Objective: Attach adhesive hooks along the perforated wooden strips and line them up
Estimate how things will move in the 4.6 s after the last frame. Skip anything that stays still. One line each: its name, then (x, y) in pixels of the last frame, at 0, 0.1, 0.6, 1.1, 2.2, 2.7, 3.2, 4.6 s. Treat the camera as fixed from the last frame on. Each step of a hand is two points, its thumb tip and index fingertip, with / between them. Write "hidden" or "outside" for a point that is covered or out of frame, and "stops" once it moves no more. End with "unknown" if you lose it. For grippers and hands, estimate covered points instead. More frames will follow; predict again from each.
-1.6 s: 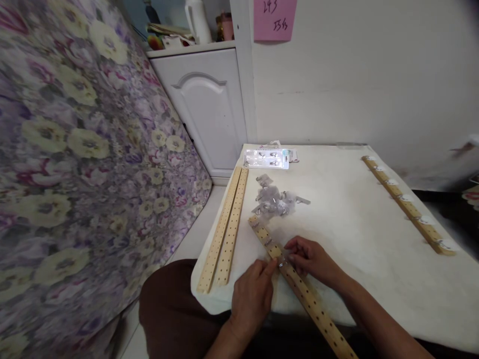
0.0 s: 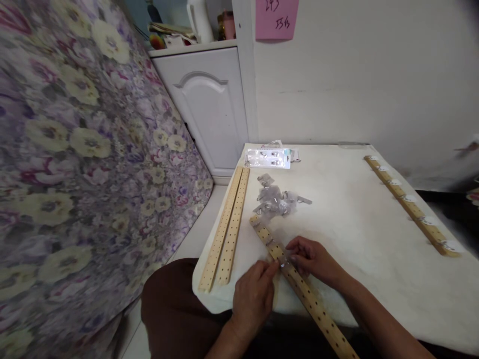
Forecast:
perforated wooden strip: (296, 280) (296, 280) (296, 280) (296, 280) (290, 275) (291, 272) (292, 270) (301, 268)
clear adhesive hook: (285, 259) (285, 259) (284, 260) (285, 258) (281, 248) stops
right hand: (290, 258)/(290, 253) (290, 259)/(289, 253) (287, 258)/(288, 254) (287, 257)/(288, 255) (351, 358)/(348, 336) unknown

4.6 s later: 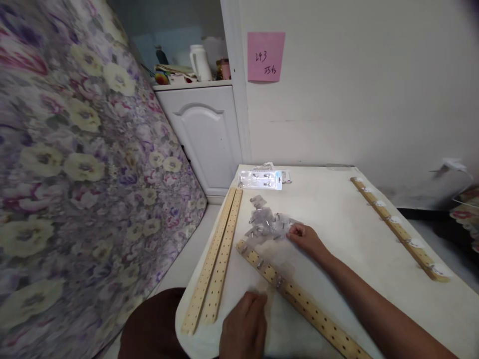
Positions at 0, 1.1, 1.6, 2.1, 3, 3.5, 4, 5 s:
clear adhesive hook: (287, 228) (305, 295) stops
clear adhesive hook: hidden hidden hidden hidden hidden (299, 223) (298, 217) (332, 247)
left hand: (259, 314)/(269, 301) (290, 338)/(301, 307) (291, 338)/(305, 306) (289, 338)/(304, 306) (290, 336)/(305, 308) (286, 336)/(300, 312) (285, 333)/(299, 315) (301, 343)/(313, 334)
right hand: (288, 235)/(294, 239) (311, 292)/(305, 286) (311, 292)/(304, 286) (314, 294)/(306, 287) (313, 292)/(305, 286) (315, 246)/(314, 248) (305, 222)/(304, 224) (340, 255)/(329, 243)

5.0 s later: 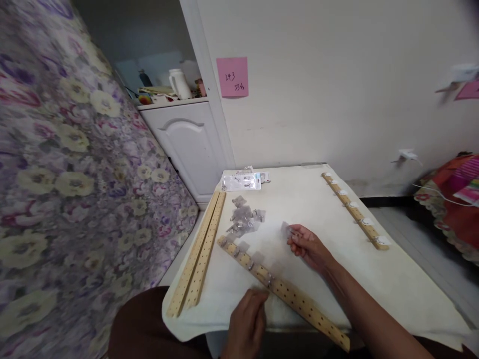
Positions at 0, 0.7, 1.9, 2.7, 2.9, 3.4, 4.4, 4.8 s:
clear adhesive hook: (287, 231) (283, 258) (295, 269) (295, 291) (295, 292) stops
left hand: (263, 310)/(272, 302) (277, 257)/(279, 266) (280, 322)/(285, 327) (279, 325)/(290, 311) (278, 327)/(288, 304) (278, 329)/(292, 300) stops
right hand: (294, 237)/(291, 230) (287, 266)/(285, 256) (296, 269)/(299, 267) (294, 285)/(293, 279) (295, 285)/(293, 280) (297, 287)/(294, 282) (297, 289)/(296, 284) (298, 290)/(296, 283)

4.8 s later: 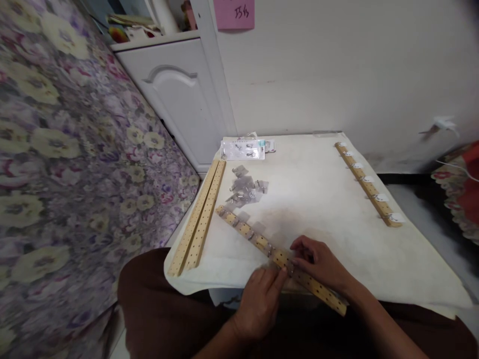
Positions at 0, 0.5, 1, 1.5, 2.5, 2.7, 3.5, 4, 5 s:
clear adhesive hook: hidden hidden hidden hidden hidden hidden (257, 196) (276, 219) (309, 288)
left hand: (276, 292)/(290, 269) (274, 291)/(289, 269) (274, 292)/(287, 268) (275, 292)/(290, 270) (272, 292)/(287, 271) (271, 290)/(285, 273) (278, 288)/(283, 279) (274, 288)/(280, 282) (308, 303)/(306, 303)
right hand: (296, 261)/(294, 254) (296, 259)/(294, 253) (296, 258)/(294, 252) (296, 258)/(294, 253) (297, 250)/(296, 246) (297, 233)/(298, 233) (260, 199)/(259, 198) (292, 227)/(285, 229) (324, 282)/(321, 275)

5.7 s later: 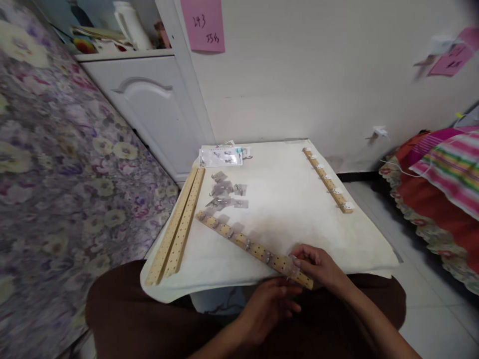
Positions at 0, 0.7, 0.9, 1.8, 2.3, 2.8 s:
left hand: (290, 291)/(296, 283) (286, 273)/(296, 282) (287, 272)/(296, 282) (287, 273)/(296, 283) (286, 273)/(295, 283) (284, 282)/(293, 284)
right hand: (294, 260)/(292, 262) (294, 258)/(291, 259) (294, 258)/(291, 259) (292, 262)/(292, 261) (292, 260)/(291, 257) (313, 280)/(310, 290)

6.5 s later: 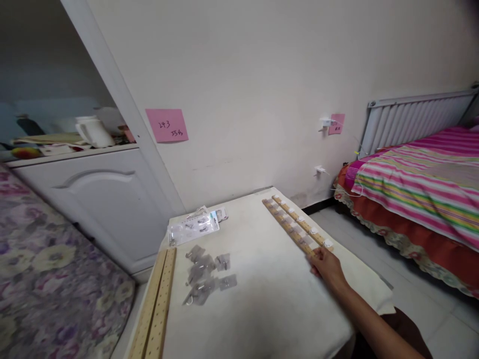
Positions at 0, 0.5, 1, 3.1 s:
right hand: (309, 256)/(313, 256) (311, 258)/(313, 257) (323, 278)/(323, 271) unknown

